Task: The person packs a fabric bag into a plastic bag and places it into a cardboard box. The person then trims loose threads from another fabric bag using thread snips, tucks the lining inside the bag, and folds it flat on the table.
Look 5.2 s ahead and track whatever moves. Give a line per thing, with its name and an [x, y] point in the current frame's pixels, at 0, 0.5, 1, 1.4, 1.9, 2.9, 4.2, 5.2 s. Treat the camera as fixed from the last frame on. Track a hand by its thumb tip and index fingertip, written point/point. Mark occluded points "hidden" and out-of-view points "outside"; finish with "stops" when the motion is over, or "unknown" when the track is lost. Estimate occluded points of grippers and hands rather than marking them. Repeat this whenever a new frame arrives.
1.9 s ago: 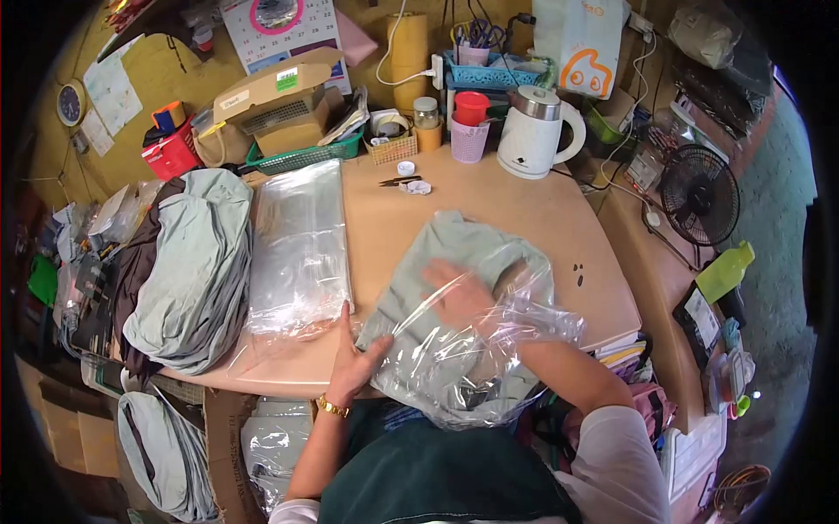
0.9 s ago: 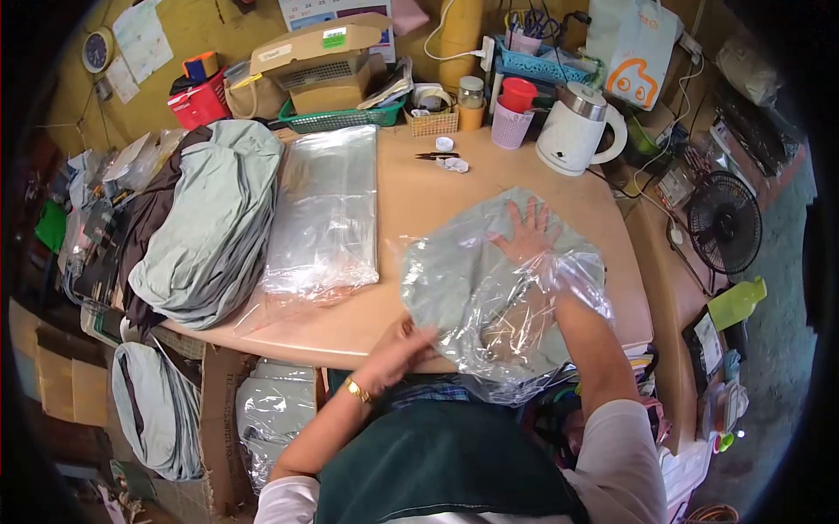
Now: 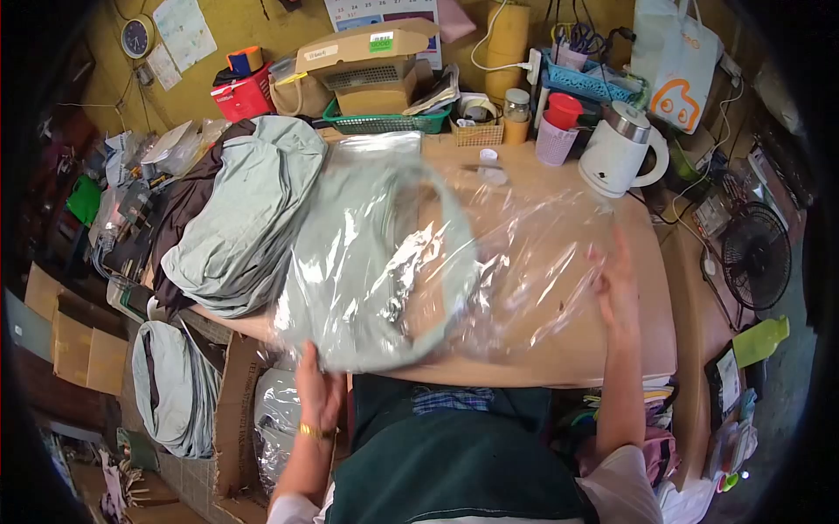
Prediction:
pale green fabric bag: [364, 269] [364, 249] [404, 288] [404, 288] [505, 317] [465, 312] [403, 286] [405, 284]
clear plastic bag: [433, 269] [419, 225] [470, 295] [447, 294] [543, 314] [514, 317] [438, 301] [449, 292]
left hand: [304, 340]/[314, 326] [286, 326]/[291, 311] [306, 324]/[254, 292] [569, 274]/[566, 261] [483, 334]/[483, 285] [400, 319]/[391, 324] [392, 290]/[375, 254] [390, 285]/[364, 255]
right hand: [598, 264]/[612, 228] [557, 233]/[550, 220] [620, 358]/[615, 333] [522, 311]/[512, 320] [463, 266]/[475, 247] [456, 259]/[469, 216] [525, 335]/[512, 320] [599, 280]/[600, 273]

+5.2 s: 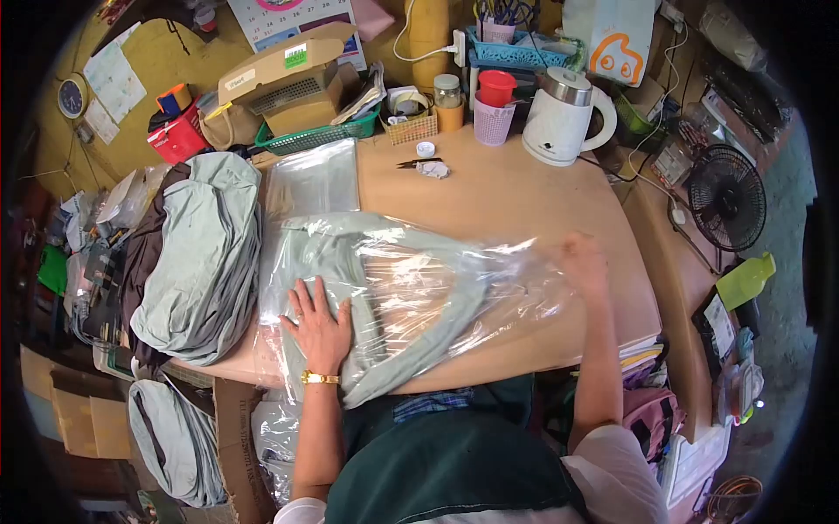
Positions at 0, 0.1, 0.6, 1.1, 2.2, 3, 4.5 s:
pale green fabric bag: [357, 304] [363, 302] [370, 283] [357, 287] [332, 265] [344, 343] [315, 338]
clear plastic bag: [406, 299] [423, 302] [413, 270] [415, 280] [403, 212] [390, 313] [356, 361]
left hand: [345, 304]/[315, 279] [355, 302]/[323, 277] [371, 296]/[340, 270] [360, 304]/[327, 277] [320, 340]/[306, 312] [352, 258]/[336, 243] [434, 269]/[399, 160]
right hand: [561, 257]/[561, 250] [593, 251]/[597, 235] [465, 210]/[469, 178] [622, 210]/[599, 180] outside [545, 232]/[547, 227] [415, 242]/[419, 244]

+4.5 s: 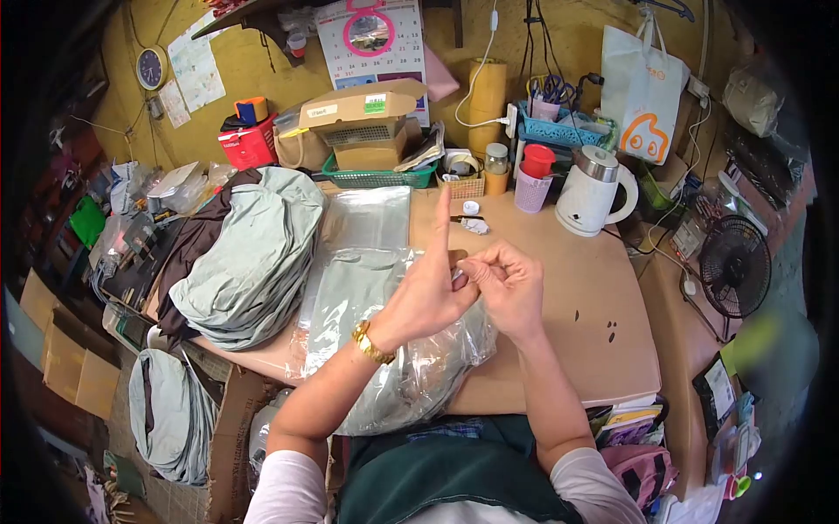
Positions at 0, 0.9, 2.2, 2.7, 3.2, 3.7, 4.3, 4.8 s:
clear plastic bag: [400, 347] [392, 341] [391, 334] stops
left hand: [472, 288]/[461, 205] [454, 310]/[460, 309] [467, 326]/[469, 311] [463, 327]/[465, 318] [460, 345]/[465, 330] [473, 342]/[475, 326] [463, 329]/[463, 325] [467, 329]/[467, 320]
right hand: [463, 263]/[465, 266] [483, 269]/[446, 276] [478, 304]/[470, 301] [474, 320]/[479, 318] [475, 334]/[471, 323] [484, 322]/[477, 328] [476, 324]/[474, 323] [499, 309]/[499, 303]

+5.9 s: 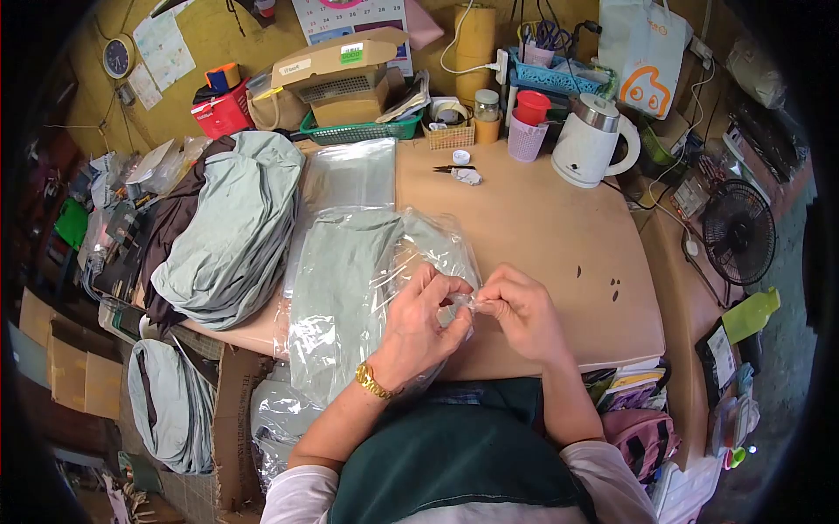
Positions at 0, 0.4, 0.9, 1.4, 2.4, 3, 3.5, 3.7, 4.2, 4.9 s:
pale green fabric bag: [354, 299] [356, 297] [359, 297] [361, 298] [395, 312] [522, 288] [505, 287] [504, 284] [509, 287] [502, 278]
clear plastic bag: [378, 301] [380, 298] [381, 298] [383, 299] [422, 298] [484, 286] [460, 290] [467, 295] [453, 289] [450, 281]
left hand: [464, 308]/[462, 288] [479, 313]/[483, 300] [473, 302]/[458, 290] [478, 303]/[481, 290] [510, 199]/[503, 165] [335, 289]/[343, 296] [341, 242]/[351, 255] [370, 270]/[385, 281] [278, 248]/[272, 254] [324, 282]/[343, 279]
right hand: [482, 302]/[481, 302] [492, 285]/[485, 303] [486, 274]/[485, 296] [485, 270]/[478, 295] [521, 251]/[511, 246] [586, 285]/[593, 257] [496, 213]/[498, 210] [497, 213]/[498, 211] [506, 209]/[507, 207] [503, 202]/[506, 204]

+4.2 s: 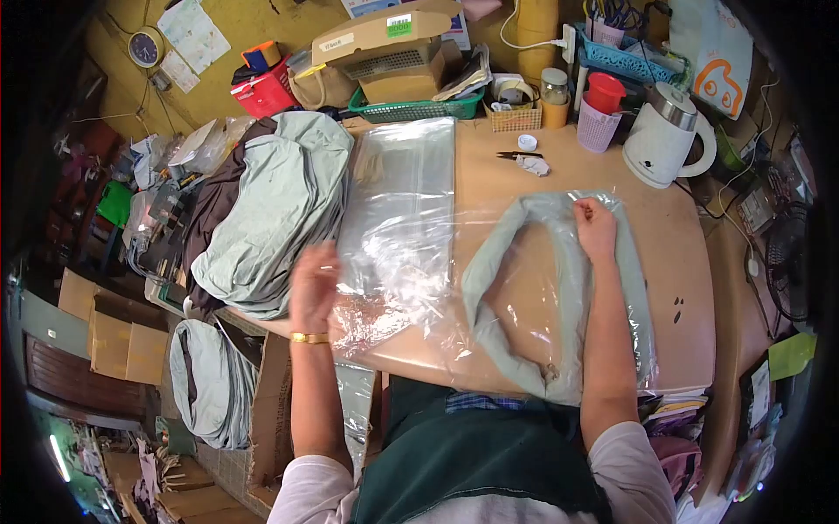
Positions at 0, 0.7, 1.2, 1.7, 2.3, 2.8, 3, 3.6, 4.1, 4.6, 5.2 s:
pale green fabric bag: [570, 295] [566, 289] [565, 288] [561, 286] [560, 292] [554, 290] [554, 282] [437, 349] [305, 399] [333, 405] [342, 398]
clear plastic bag: [511, 291] [511, 287] [508, 287] [509, 286] [513, 287] [495, 292] [497, 286] [393, 355] [303, 417] [333, 422] [342, 413]
left hand: [322, 247]/[315, 252] [372, 285]/[393, 283] [357, 288]/[356, 284] [406, 247]/[398, 236] [463, 260]/[444, 230] [409, 245]/[396, 226] [365, 249]/[335, 241] [282, 358]/[262, 350] [287, 473]/[287, 476] [342, 447]/[307, 438] [344, 441]/[317, 436]
right hand: [575, 208]/[575, 205] [572, 199]/[575, 200] [567, 231]/[574, 210] [580, 216]/[585, 204] [547, 223]/[552, 204] [547, 224]/[553, 204] [544, 219]/[552, 200] [540, 319]/[539, 288] [297, 376]/[285, 368] [340, 404]/[329, 398] [336, 414]/[326, 402]

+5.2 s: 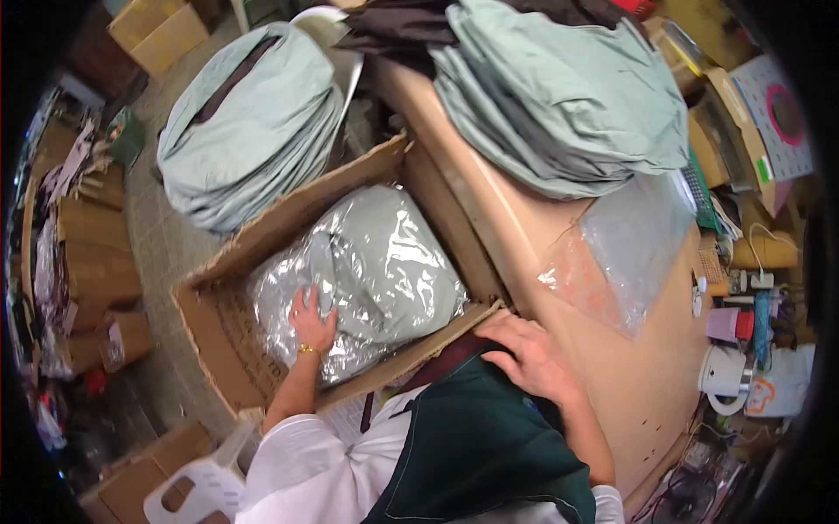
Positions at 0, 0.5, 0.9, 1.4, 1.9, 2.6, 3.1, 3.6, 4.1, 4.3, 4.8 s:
pale green fabric bag: [380, 269] [367, 267] [379, 265] [375, 254] [400, 281] stops
clear plastic bag: [361, 282] [341, 285] [347, 281] [347, 269] [385, 293] stops
pale green fabric bag with brown lining: [564, 85] [564, 85] [564, 85] [564, 85] [564, 85] [587, 73] [632, 66] [605, 338] [600, 341] [615, 360] [629, 387]
black thread snips: [694, 283] [694, 283] [694, 283] [694, 283] [694, 283] [694, 283] [692, 283] [688, 322] [672, 405] [646, 395] [670, 393]
crumpled white paper scrap: [697, 305] [697, 305] [697, 305] [697, 305] [697, 305] [698, 301] [704, 269] stops
left hand: [341, 314]/[314, 284] [357, 334]/[333, 289] [363, 320]/[339, 278] [343, 300]/[331, 279] [360, 239]/[355, 215] [602, 133]/[591, 117] [648, 43]/[612, 39] [596, 407]/[623, 370] [639, 396]/[644, 390] [663, 370]/[661, 362] outside/[716, 492]
right hand: [488, 357]/[485, 332] [395, 320]/[380, 294] unknown

